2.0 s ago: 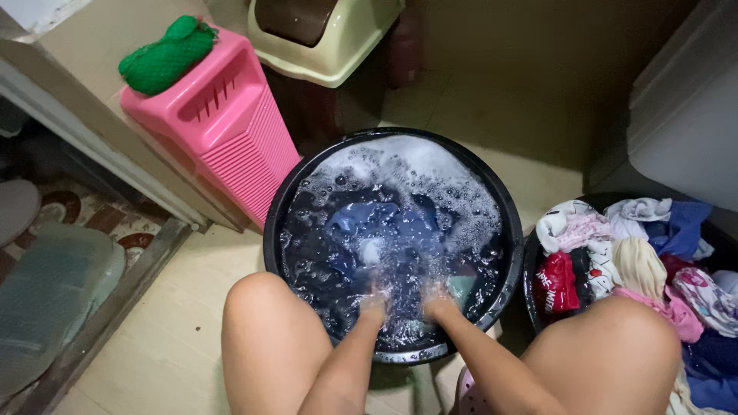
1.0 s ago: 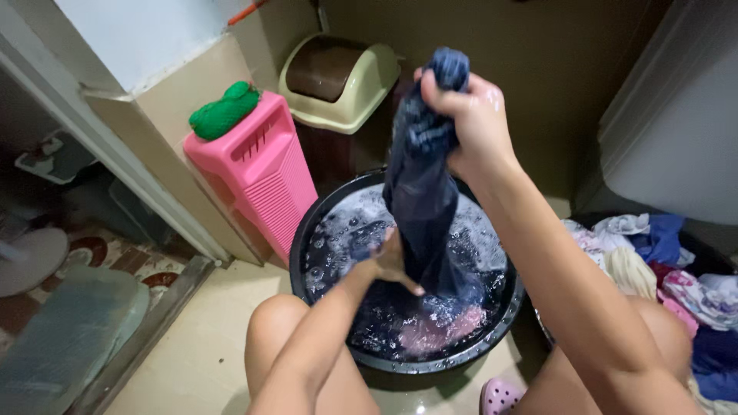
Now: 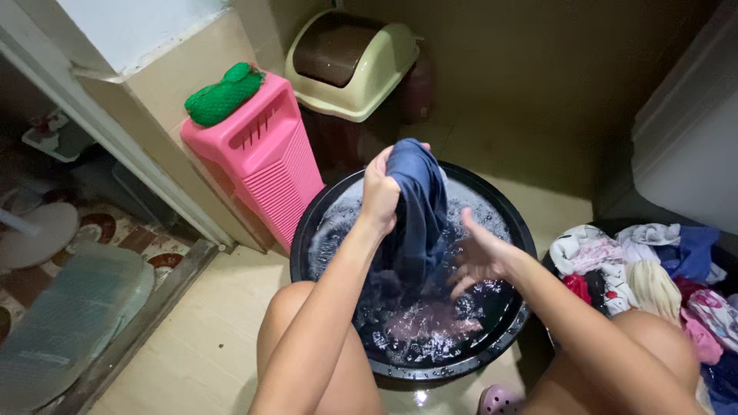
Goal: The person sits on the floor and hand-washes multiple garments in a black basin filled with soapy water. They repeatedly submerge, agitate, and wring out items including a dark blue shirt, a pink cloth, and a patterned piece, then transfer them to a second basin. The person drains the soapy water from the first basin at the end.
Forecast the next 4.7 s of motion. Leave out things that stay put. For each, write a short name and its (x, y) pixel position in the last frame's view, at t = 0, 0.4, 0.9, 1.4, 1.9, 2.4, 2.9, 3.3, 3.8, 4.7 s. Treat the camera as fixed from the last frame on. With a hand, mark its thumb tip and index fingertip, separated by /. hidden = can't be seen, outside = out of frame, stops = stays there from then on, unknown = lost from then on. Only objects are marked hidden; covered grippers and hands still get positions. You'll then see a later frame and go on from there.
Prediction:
blue garment with pale lining: (415, 207) (482, 237) (459, 176) (440, 198) (454, 175) (451, 183) (464, 174) (445, 203) (416, 294) outside
left hand: (415, 171)/(424, 145) (467, 202)/(508, 205) (383, 128)/(416, 135) (420, 146)/(431, 164) (387, 133)/(414, 145) (399, 129)/(417, 132) (400, 116)/(404, 110) (437, 156)/(437, 167) (462, 239)/(457, 240) (452, 215)/(455, 221)
right hand: (464, 213)/(447, 245) (504, 207)/(450, 209) (545, 149)/(481, 149) (442, 187)/(448, 186) (508, 140)/(477, 143) (520, 169)/(467, 164) (522, 160)/(489, 147) (438, 219)/(427, 196) (407, 321)/(404, 289) (724, 260)/outside

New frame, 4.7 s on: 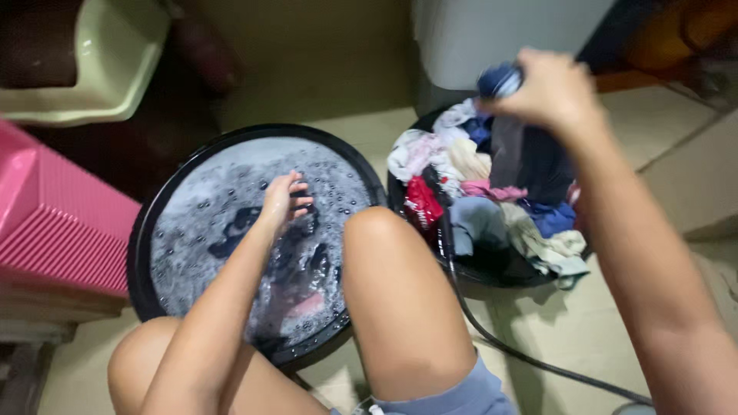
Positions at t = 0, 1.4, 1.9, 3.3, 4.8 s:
blue garment with pale lining: (525, 138) (515, 233) (439, 236) stops
small pink and green cloth: (300, 307) (300, 307) (300, 298) (266, 275) (244, 246)
left hand: (292, 174)/(300, 178) (314, 228)/(314, 228) (285, 301)/(281, 293) (283, 241)/(292, 241) (250, 221)/(247, 213)
right hand: (488, 117)/(525, 74) (477, 203)/(467, 194) (306, 275)/(307, 269) (242, 271)/(256, 275) (274, 212)/(255, 228)

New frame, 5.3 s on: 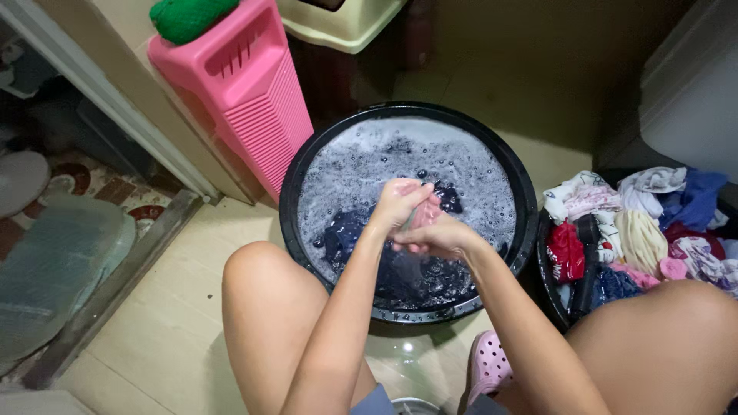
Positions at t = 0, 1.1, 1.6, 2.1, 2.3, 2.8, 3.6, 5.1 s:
small pink and green cloth: (420, 214) (668, 215) (661, 253) stops
navy shorts with red stripe: (352, 236) (352, 236) (352, 236) (386, 251) (381, 243) (415, 231) (416, 255) (429, 220)
left hand: (429, 188)/(432, 196) (449, 195)/(448, 200) (374, 227)/(348, 210) (390, 219)/(379, 216) (391, 187)/(389, 193) (364, 189)/(360, 174) (395, 265)/(394, 259) (389, 166)/(413, 175)
right hand: (399, 240)/(397, 232) (630, 234)/(681, 207) (439, 241)/(445, 226) (385, 273)/(390, 251) (388, 245)/(393, 223) (450, 185)/(457, 168) (423, 253)/(425, 242) (455, 169)/(440, 197)

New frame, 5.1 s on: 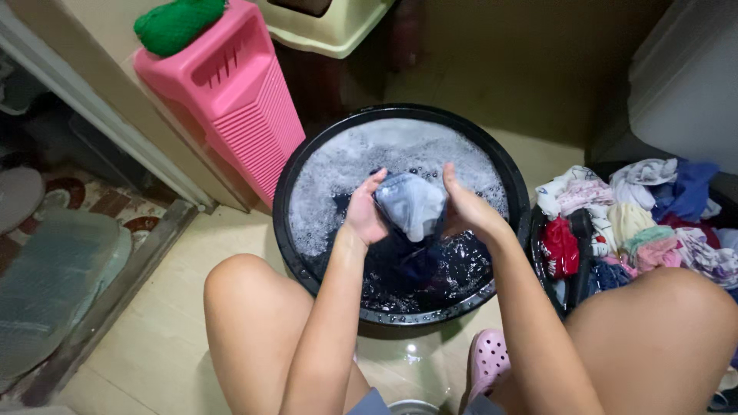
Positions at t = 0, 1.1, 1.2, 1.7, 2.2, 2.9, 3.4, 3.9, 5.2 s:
navy shorts with red stripe: (412, 219) (422, 191) (430, 179) (436, 171) (415, 206) (405, 201) (421, 219) (412, 231) (411, 207)
left hand: (382, 170)/(406, 177) (421, 206)/(423, 258) (417, 206)/(415, 247) (397, 221)/(398, 214) (360, 196)/(376, 192) (379, 176)/(400, 177) (375, 189)/(383, 198) (394, 231)/(382, 226) (385, 150)/(391, 156)
right hand: (447, 170)/(434, 198) (436, 187)/(438, 155) (441, 178)/(450, 152) (477, 157)/(499, 123) (499, 168)/(483, 165) (435, 182)/(425, 190) (454, 183)/(441, 187) (430, 223)/(444, 234) (445, 158)/(465, 154)

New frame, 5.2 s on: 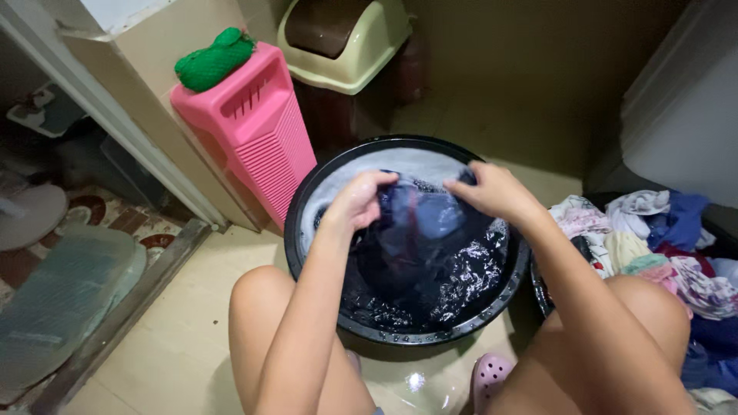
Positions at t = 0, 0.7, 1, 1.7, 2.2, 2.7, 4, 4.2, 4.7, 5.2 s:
navy shorts with red stripe: (417, 225) (413, 262) (407, 270) (434, 224) (416, 269) (412, 255) (422, 256) (433, 228) (441, 224) (452, 201)
left hand: (392, 176)/(397, 181) (385, 286)/(385, 264) (385, 287)/(385, 269) (407, 199)/(392, 199) (403, 295)/(399, 278) (387, 253)/(381, 242) (396, 252)/(386, 226) (404, 217)/(394, 217) (436, 171)/(428, 148) (462, 229)/(432, 183)
right hand: (447, 184)/(466, 182) (418, 283)/(421, 264) (414, 264)/(412, 255) (451, 207)/(481, 196) (428, 281)/(440, 264) (439, 249)/(447, 243) (444, 244)/(452, 237) (454, 202)/(459, 200) (416, 215)/(431, 167) (437, 165)/(432, 170)

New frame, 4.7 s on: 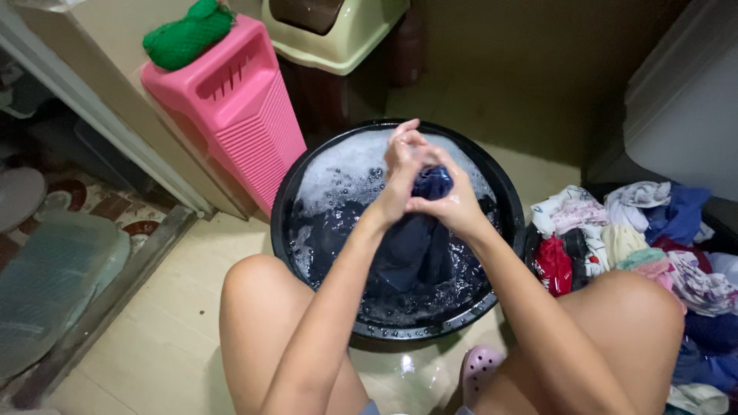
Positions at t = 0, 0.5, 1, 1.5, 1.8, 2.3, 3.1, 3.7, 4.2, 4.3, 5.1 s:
navy shorts with red stripe: (422, 225) (435, 199) (422, 224) (393, 205) (418, 198) (426, 183) (414, 222) (686, 284) (654, 274) stops
left hand: (426, 159)/(418, 134) (453, 221)/(423, 171) (434, 235)/(433, 216) (405, 223)/(412, 197) (420, 219)/(431, 196) (429, 171)/(402, 151) (418, 213)/(427, 221) (465, 221)/(468, 232) (309, 252)/(278, 254) (297, 262)/(269, 274) (320, 279)/(318, 281)
right hand: (403, 207)/(420, 155) (425, 154)/(420, 158) (426, 167)/(425, 184) (445, 160)/(417, 186) (434, 195)/(389, 215) (464, 170)/(442, 175) (404, 232)/(405, 222) (624, 239)/(637, 207) (422, 356)/(415, 316) (420, 363)/(407, 322) (451, 340)/(430, 309)

